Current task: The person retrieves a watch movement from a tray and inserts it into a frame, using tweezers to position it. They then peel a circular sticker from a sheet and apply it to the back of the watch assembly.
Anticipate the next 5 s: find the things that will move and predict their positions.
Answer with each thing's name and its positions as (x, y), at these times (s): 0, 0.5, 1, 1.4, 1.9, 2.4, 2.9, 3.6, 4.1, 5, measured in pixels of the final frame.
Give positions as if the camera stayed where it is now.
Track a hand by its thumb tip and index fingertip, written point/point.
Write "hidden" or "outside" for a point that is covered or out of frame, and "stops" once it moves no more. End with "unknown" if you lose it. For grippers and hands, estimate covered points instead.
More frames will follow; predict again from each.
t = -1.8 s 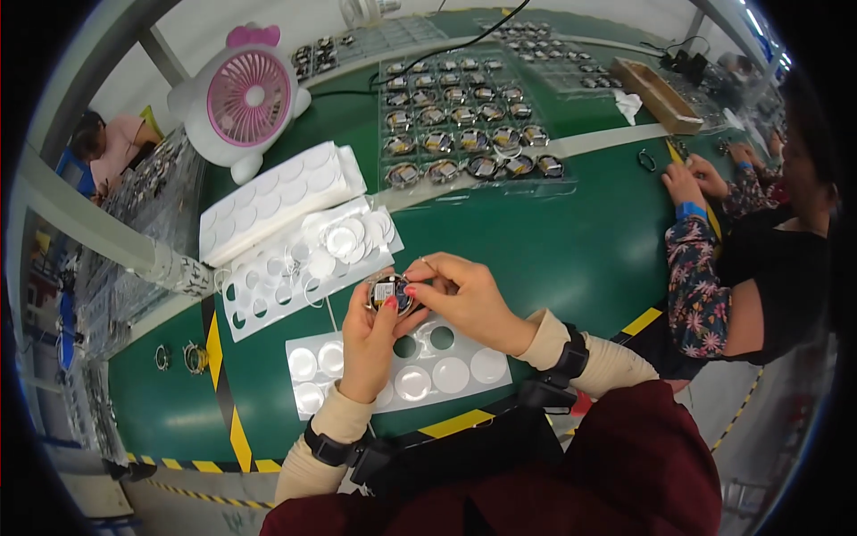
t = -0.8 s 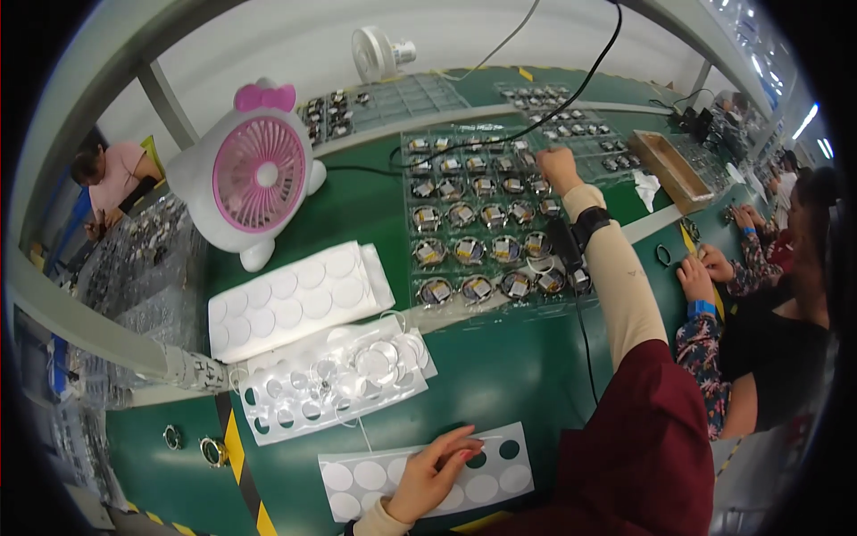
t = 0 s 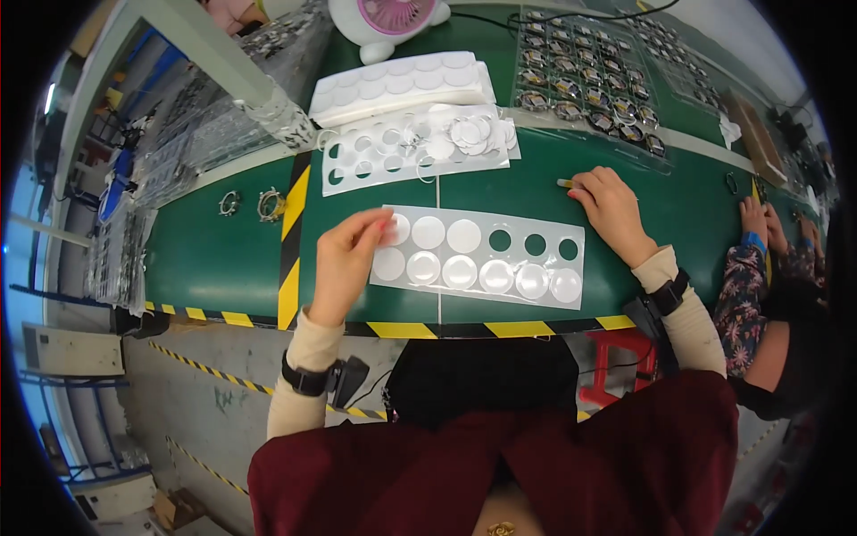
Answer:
metal tweezers: (568, 184) (570, 188) (597, 192) stops
metal watch frame ring: (270, 204) (270, 204) (270, 204) (270, 204) (270, 204) (270, 204) (266, 211) (287, 222) (338, 230) (332, 224)
metal watch frame ring: (270, 205) (270, 205) (270, 205) (270, 205) (270, 205) (270, 205) (267, 212) (290, 224) (340, 231) (335, 227)
metal watch frame ring: (272, 206) (272, 206) (272, 206) (272, 206) (272, 206) (272, 206) (268, 213) (292, 226) (341, 232) (335, 227)
left hand: (384, 233)/(391, 211) (423, 191)/(423, 162) (435, 300)/(421, 254) (438, 303)/(421, 257) (260, 226)/(260, 216) (212, 232)/(212, 222) (276, 225)/(273, 215) (282, 244)/(283, 236) (341, 251)/(342, 238) (224, 216)/(221, 210)
right hand: (573, 198)/(576, 187) (580, 199)/(581, 186) (486, 260)/(477, 222) (487, 243)/(471, 210) (496, 266)/(485, 229) (510, 266)/(496, 234) (517, 253)/(507, 228) (534, 224)/(527, 215) (533, 227)/(529, 218) (534, 234)/(529, 227)

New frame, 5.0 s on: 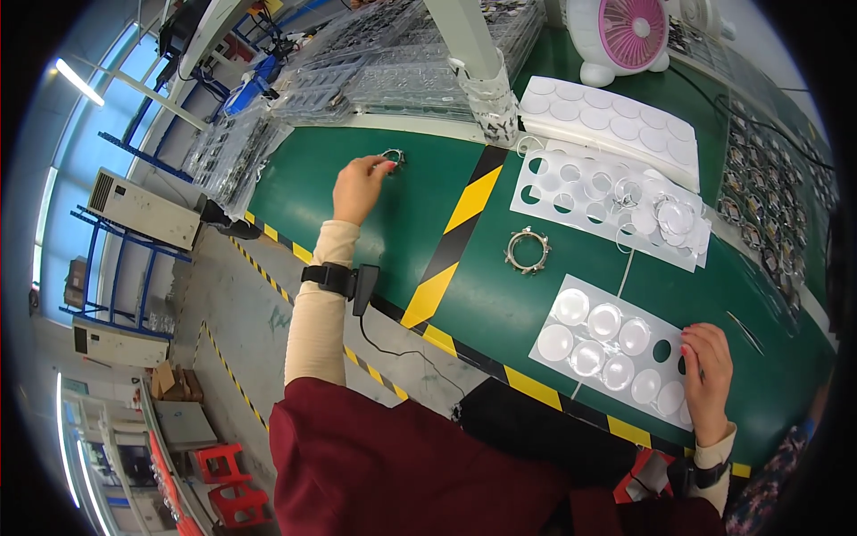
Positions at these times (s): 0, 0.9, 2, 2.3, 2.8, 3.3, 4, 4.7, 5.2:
metal watch frame ring: (392, 161) (509, 230) (562, 247) (562, 247) (731, 283) (755, 390) stops
metal watch frame ring: (528, 251) (528, 251) (528, 251) (528, 251) (528, 251) (522, 250) (516, 249) (672, 275) (659, 275)
round white sticker: (635, 336) (635, 336) (638, 359) (666, 376) (619, 386) (612, 388) (624, 387) (717, 276) (686, 285)
left hand: (382, 166)/(381, 158) (483, 244)/(494, 237) (582, 377)/(585, 351) (564, 296)/(570, 293) (699, 287)/(705, 284) (742, 378)/(749, 372) (497, 236)/(494, 215) (658, 251)/(678, 269) (643, 232)/(671, 258)
right hand: (689, 349)/(690, 341) (684, 360)/(687, 351) (631, 375)/(623, 342) (641, 377)/(645, 366) (609, 394)/(612, 379) (601, 404)/(597, 386) (620, 398)/(618, 386) (723, 275)/(713, 270) (700, 282)/(685, 281)

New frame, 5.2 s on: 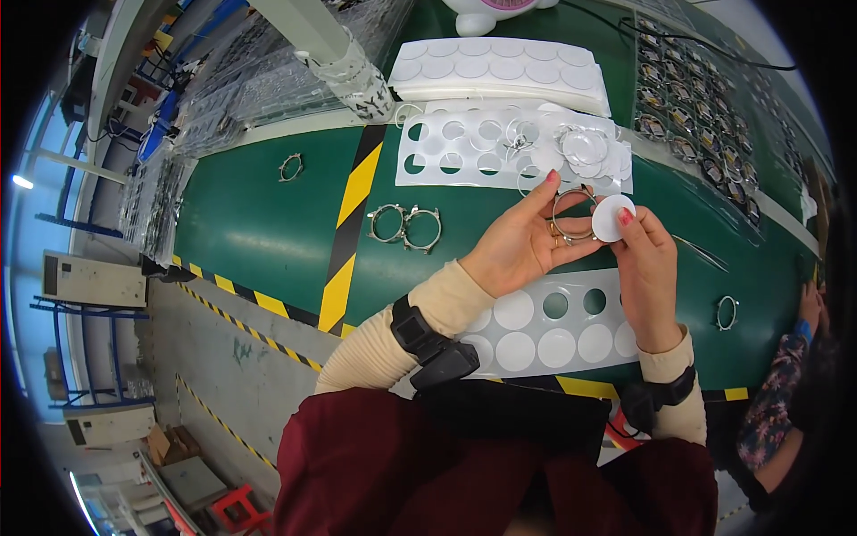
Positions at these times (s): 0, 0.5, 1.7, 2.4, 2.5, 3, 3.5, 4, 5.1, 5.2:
sheet of round white stickers: (560, 326) (560, 326) (560, 326) (560, 326) (560, 326) (560, 326) (560, 326) (560, 326) (577, 321) (566, 315)
metal watch frame ring: (574, 214) (579, 225) (574, 236) (580, 243) (572, 233) (567, 222) (548, 213) (557, 207) (729, 310) (729, 310)
round white sticker: (613, 218) (603, 225) (582, 233) (588, 241) (577, 232) (563, 220) (568, 213) (576, 128) hidden hidden
left hand: (546, 172)/(590, 193) (558, 183)/(587, 197) (563, 194)/(589, 215) (562, 198)/(587, 211) (554, 193)/(579, 206) (549, 186)/(574, 198) (536, 180)/(565, 188) (537, 188)/(562, 203) (508, 310)/(505, 291) (478, 319)/(475, 299)
right hand: (630, 212)/(612, 215) (612, 219)/(604, 229) (586, 229)/(599, 218) (570, 237)/(571, 212) (570, 230)/(568, 211) (576, 233)/(574, 194) (583, 225)/(585, 205) (577, 153)/(578, 139) (586, 304)/(591, 253) (555, 306)/(551, 256)

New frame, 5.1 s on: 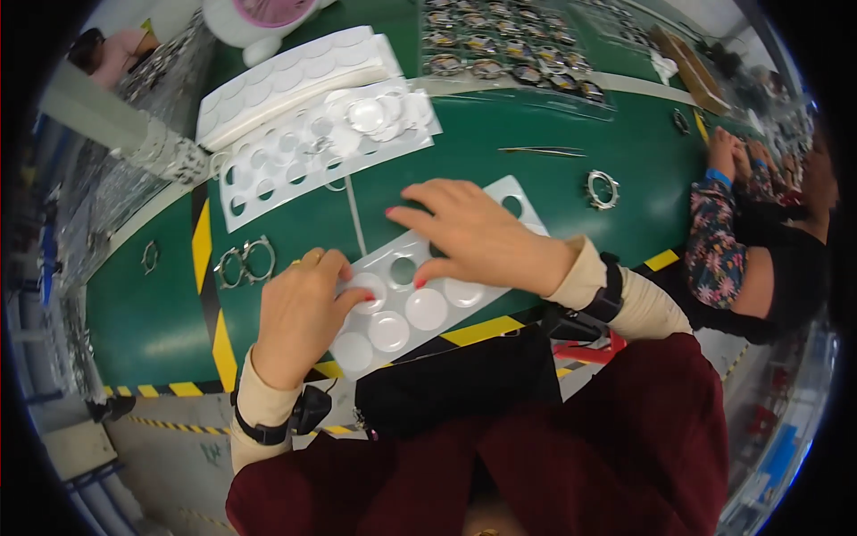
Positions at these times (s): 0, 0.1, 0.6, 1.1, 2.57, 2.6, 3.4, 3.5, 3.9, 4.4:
metal watch frame ring: (230, 268) (230, 268) (230, 268) hidden (371, 199) (370, 200) (380, 203) (379, 202) (366, 192) (373, 196)
round white sticker: (367, 292) (367, 292) (374, 277) (363, 260) (373, 195) (372, 195) (377, 199) (375, 199) (362, 191) (369, 118)
left hand: (359, 300)/(345, 285) (340, 322)/(324, 305) (354, 307)/(341, 289) (248, 247)/(249, 238) (341, 176)/(384, 177) (341, 176)/(384, 177) (344, 181)/(373, 180) (343, 179)/(372, 178) (336, 170)/(365, 174) (348, 185)/(362, 198)
right hand: (430, 257)/(406, 208) (404, 274)/(373, 231) (389, 305)/(355, 289) (377, 264)/(369, 254) (378, 202)/(386, 176) (377, 201)/(387, 176) (368, 210)/(360, 182) (372, 216)/(358, 183) (385, 195)/(377, 159) (389, 137)/(390, 105)

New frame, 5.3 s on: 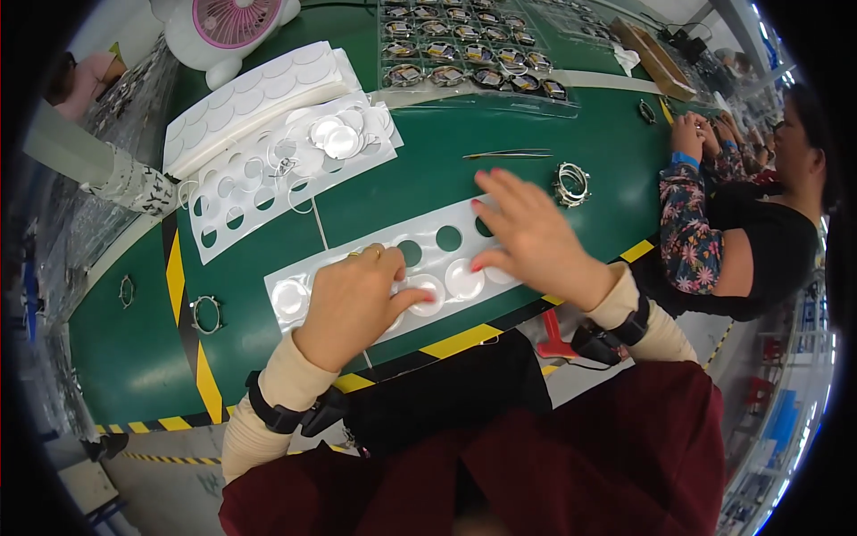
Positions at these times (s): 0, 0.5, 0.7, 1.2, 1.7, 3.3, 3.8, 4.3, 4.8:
sheet of round white stickers: (408, 272) (371, 291) (383, 282) (372, 280) stops
metal watch frame ring: (206, 315) (206, 315) (206, 315) (210, 302) (252, 249) (347, 213) (349, 213) (353, 215) (356, 218)
round white sticker: hidden (485, 329) (551, 274) (365, 262) (343, 182) (351, 213) (352, 212) (355, 215) (358, 217)
left hand: (414, 287)/(392, 271) (396, 302)/(372, 279) (390, 298)/(371, 285) (193, 324)/(192, 317) (245, 248)/(254, 232) (315, 189)/(349, 194) (316, 189)/(350, 194) (322, 189)/(354, 195) (325, 190)/(353, 198)
right hand: (497, 238)/(488, 191) (512, 323)/(483, 321) (532, 287)/(527, 278) (375, 276)/(365, 258) (349, 196)/(337, 187) (355, 223)/(359, 189) (357, 217)/(360, 189) (349, 213)/(353, 191) (341, 227)/(337, 207)

